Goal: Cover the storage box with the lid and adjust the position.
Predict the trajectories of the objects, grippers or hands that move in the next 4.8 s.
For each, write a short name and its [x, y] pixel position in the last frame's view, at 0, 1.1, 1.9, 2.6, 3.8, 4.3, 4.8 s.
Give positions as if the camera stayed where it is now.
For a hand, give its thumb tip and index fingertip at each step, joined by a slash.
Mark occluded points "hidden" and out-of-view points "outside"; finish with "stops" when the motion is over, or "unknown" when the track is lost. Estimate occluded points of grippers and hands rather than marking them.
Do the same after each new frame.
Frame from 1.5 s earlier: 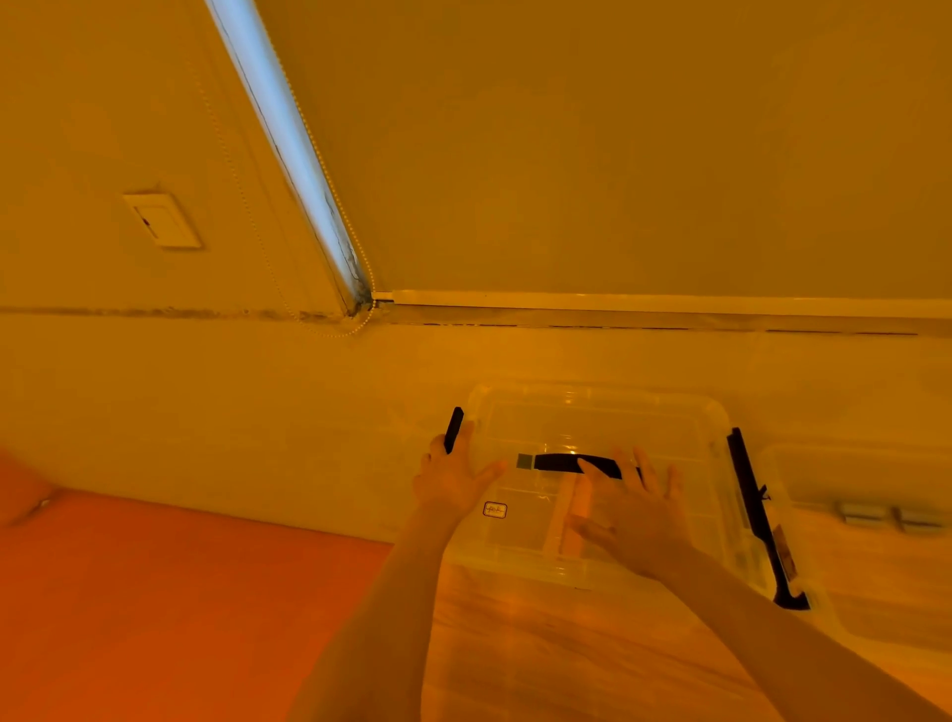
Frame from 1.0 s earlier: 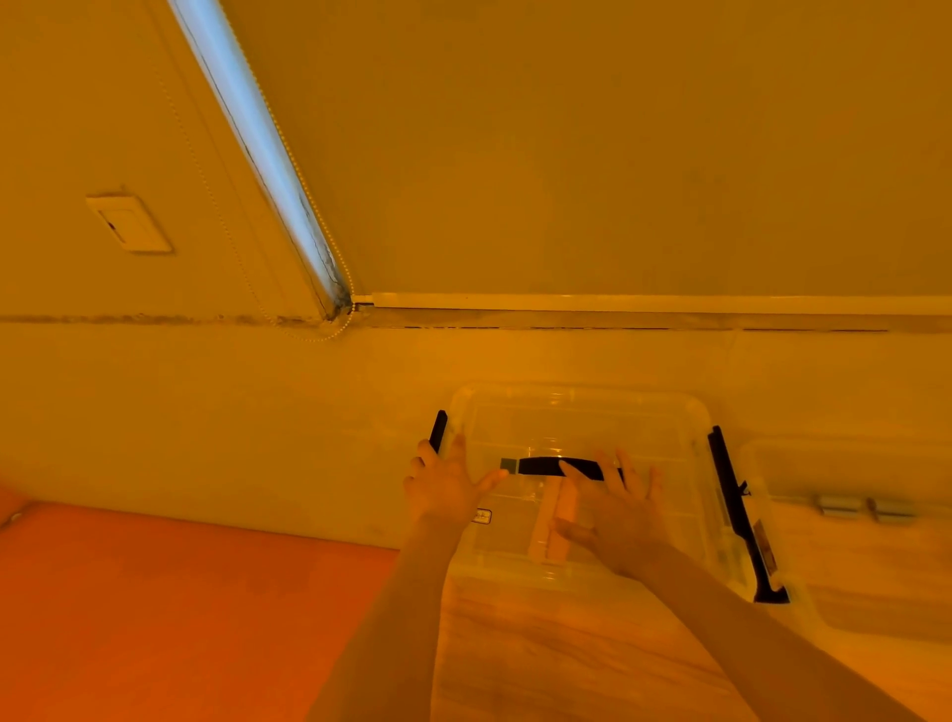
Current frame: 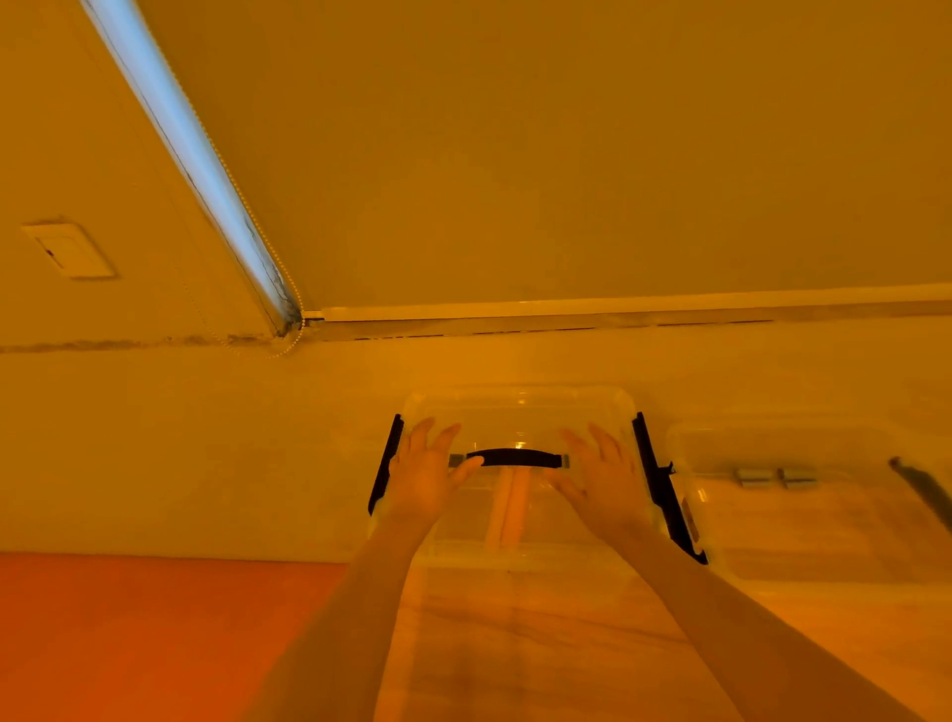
clear plastic lid with black handle: hidden outside outside outside outside outside [841, 485]
left hand: [478, 454]/[454, 420] outside outside outside outside [949, 494]/[857, 436] [807, 497]/[726, 456]
right hand: [546, 466]/[564, 423] outside outside outside outside outside [916, 515]/[939, 468]

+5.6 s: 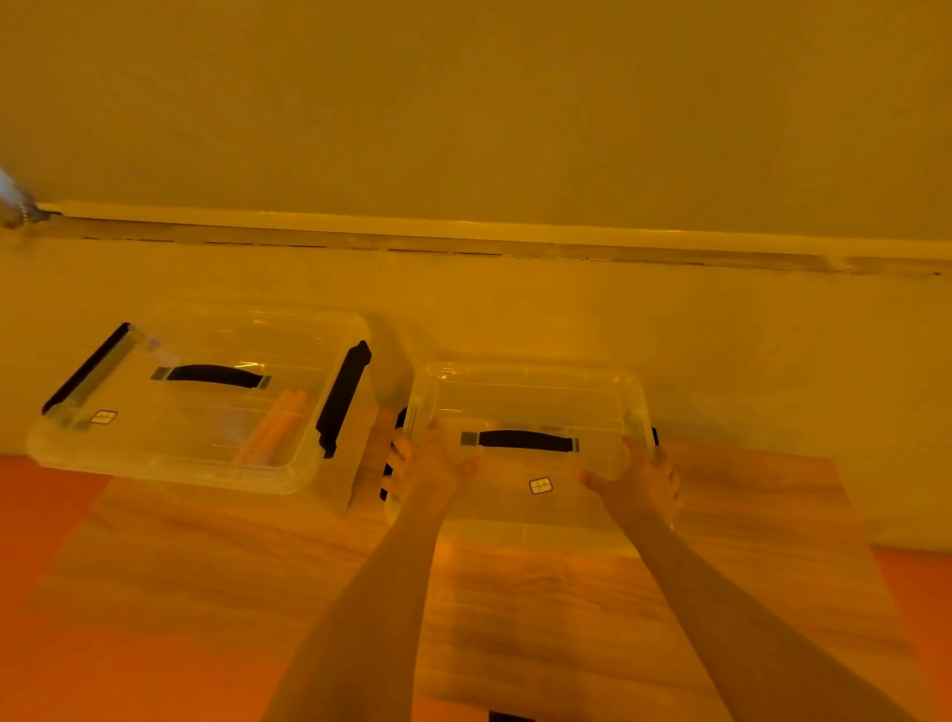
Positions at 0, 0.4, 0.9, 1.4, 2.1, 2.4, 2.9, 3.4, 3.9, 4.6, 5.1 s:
left hand: [485, 456]/[430, 415] [490, 457]/[442, 413] [497, 463]/[444, 415] [502, 470]/[443, 417] [503, 470]/[443, 414] [503, 470]/[446, 413] [503, 470]/[448, 411] [501, 470]/[447, 412] [466, 438]/[422, 395] [445, 434]/[416, 393] [461, 420]/[420, 386]
right hand: [578, 471]/[627, 433] [600, 469]/[652, 423] [605, 476]/[651, 425] [593, 458]/[632, 425] [598, 457]/[632, 430] [594, 455]/[637, 408] [591, 456]/[638, 408] [597, 456]/[627, 415] [549, 462]/[571, 420] [541, 467]/[565, 424] [539, 466]/[567, 460]

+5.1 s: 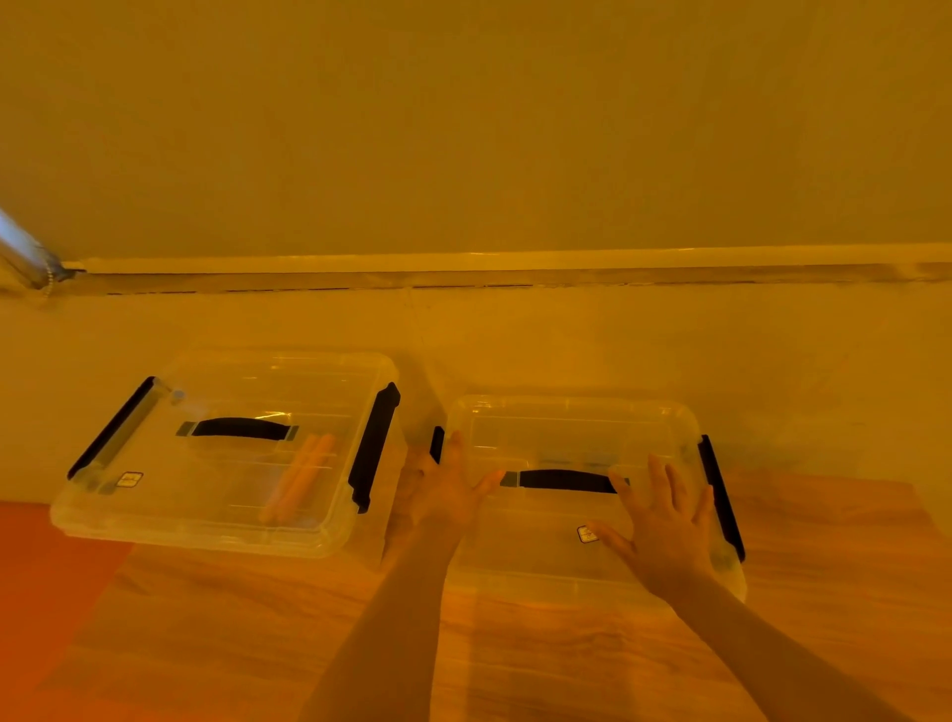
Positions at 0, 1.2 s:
right hand: [590, 512]/[617, 501] [605, 504]/[615, 468]

